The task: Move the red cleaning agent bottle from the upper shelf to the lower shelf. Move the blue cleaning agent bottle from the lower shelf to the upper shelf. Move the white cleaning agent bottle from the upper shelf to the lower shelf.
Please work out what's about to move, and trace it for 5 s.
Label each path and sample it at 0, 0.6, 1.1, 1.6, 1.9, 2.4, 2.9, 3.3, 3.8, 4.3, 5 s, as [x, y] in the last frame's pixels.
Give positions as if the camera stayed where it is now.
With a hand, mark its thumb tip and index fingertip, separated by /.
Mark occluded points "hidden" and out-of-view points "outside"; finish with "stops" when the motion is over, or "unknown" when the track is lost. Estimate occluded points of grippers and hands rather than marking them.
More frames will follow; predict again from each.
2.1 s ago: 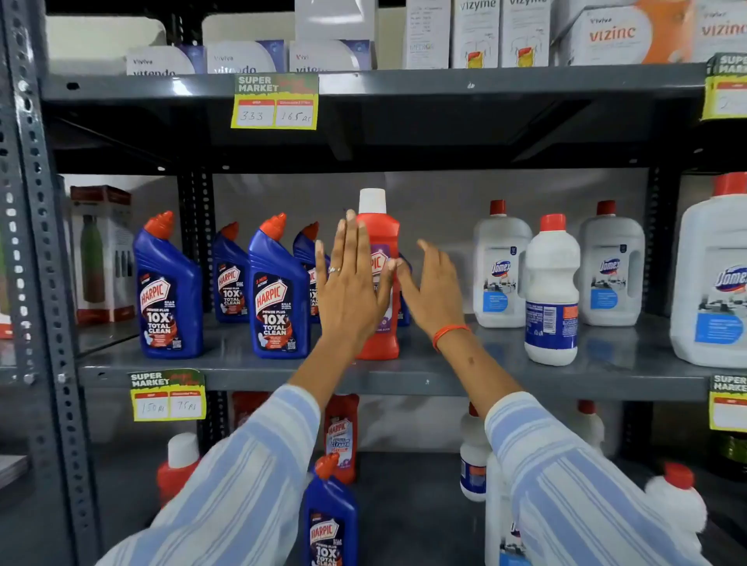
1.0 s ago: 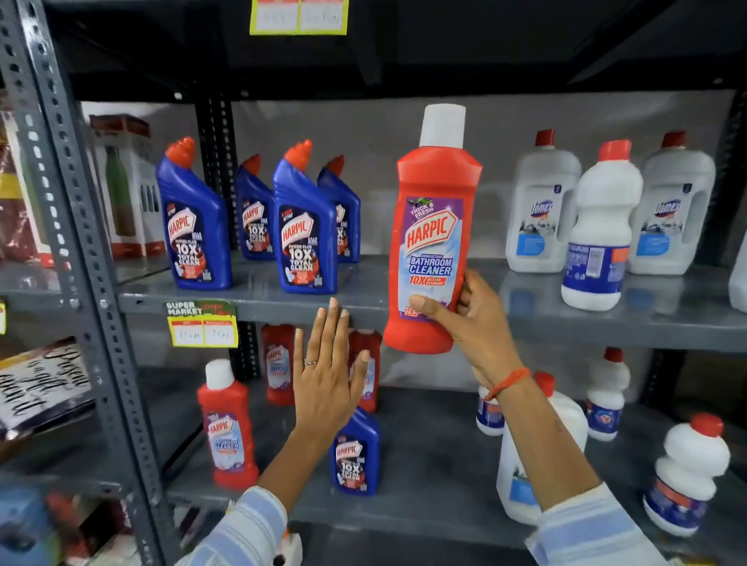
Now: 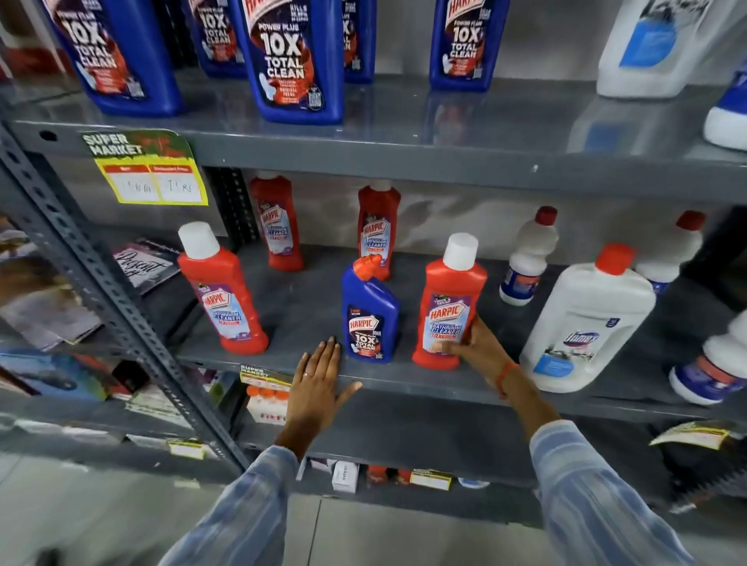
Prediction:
blue Harpic toilet cleaner bottle: [369, 313] [370, 312] [396, 286] outside outside outside [494, 7] stops
small white bottle with red cap: [733, 111] [733, 111] [733, 111] [733, 111] [733, 111] [733, 111] [733, 111] outside outside outside [700, 340]
left hand: [360, 379]/[333, 355] [355, 379]/[334, 342] [349, 339]/[338, 325] [414, 151]/[385, 101] [428, 164]/[389, 106] [427, 160]/[387, 104] [520, 157]/[469, 73] [727, 176]/[685, 97] [736, 204]/[721, 129] [542, 363]/[516, 328] [508, 379]/[495, 358]
right hand: [435, 353]/[446, 318] [363, 352]/[392, 327] [386, 334]/[412, 293] [509, 93]/[559, 30] [499, 74]/[530, 30] [496, 69]/[515, 43] [593, 0]/outside outside outside [661, 372]/[721, 353] [629, 365]/[680, 354]

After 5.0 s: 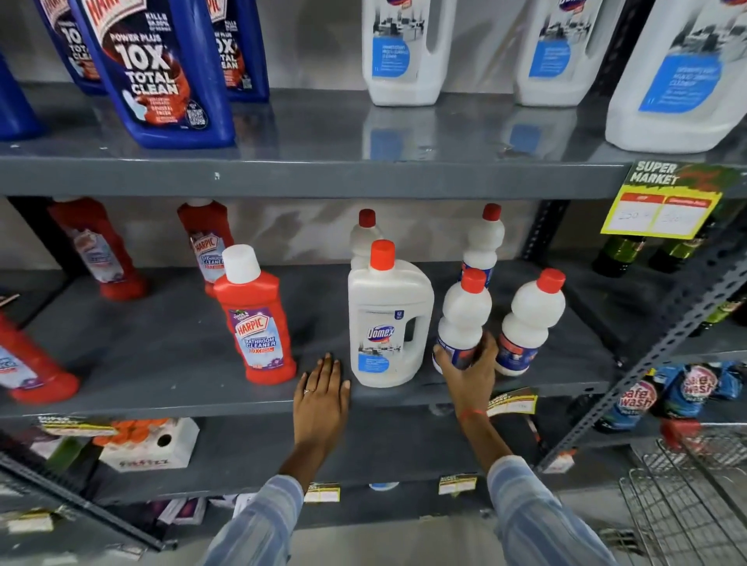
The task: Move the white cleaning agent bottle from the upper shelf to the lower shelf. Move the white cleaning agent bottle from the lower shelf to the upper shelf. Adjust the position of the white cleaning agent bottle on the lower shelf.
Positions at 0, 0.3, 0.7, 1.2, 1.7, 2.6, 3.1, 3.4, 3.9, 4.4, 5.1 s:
small white bottle with red cap: [462, 321] [468, 340] [468, 340] [468, 340] [468, 340] [468, 340] [468, 340] [468, 340] [468, 340] [468, 340] [445, 321]
large white Domex bottle with handle: [389, 320] [389, 320] [388, 316] [421, 300] [492, 103] outside outside outside outside [443, 48] [443, 48]
left hand: [343, 382]/[334, 362] [345, 382]/[334, 357] [345, 385]/[332, 358] [330, 303]/[320, 262] [354, 172]/[326, 115] [352, 174]/[324, 121] [352, 167]/[325, 124] [353, 163]/[327, 124] [351, 162]/[327, 130] [372, 271]/[348, 220] [352, 404]/[331, 357]
right hand: [439, 351]/[481, 334] [386, 358]/[408, 338] [355, 347]/[382, 315] [376, 351]/[407, 299] [419, 199]/[453, 115] outside outside outside outside [422, 183]/[465, 160] [415, 362]/[454, 340]

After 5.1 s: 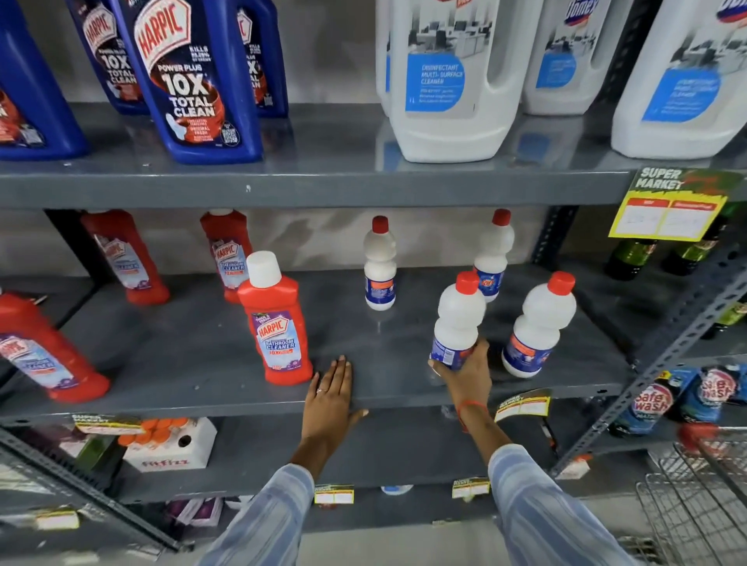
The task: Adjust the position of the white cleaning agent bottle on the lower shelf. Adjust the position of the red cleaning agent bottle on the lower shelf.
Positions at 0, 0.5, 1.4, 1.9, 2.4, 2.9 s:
red Harpic bathroom cleaner bottle: [275, 323] [275, 323] [275, 323] [275, 323] [278, 323] [201, 329]
small white bottle with red cap: [458, 323] [398, 334] stops
left hand: [367, 404]/[346, 359] [366, 401]/[346, 357] [365, 405]/[347, 359] [303, 377]/[292, 343] [194, 415]/[177, 365] [184, 412]/[163, 367]
right hand: [429, 363]/[466, 342] [378, 377]/[409, 345] [373, 377]/[404, 342] [335, 369]/[352, 361] [260, 374]/[300, 340] [184, 380]/[224, 345]

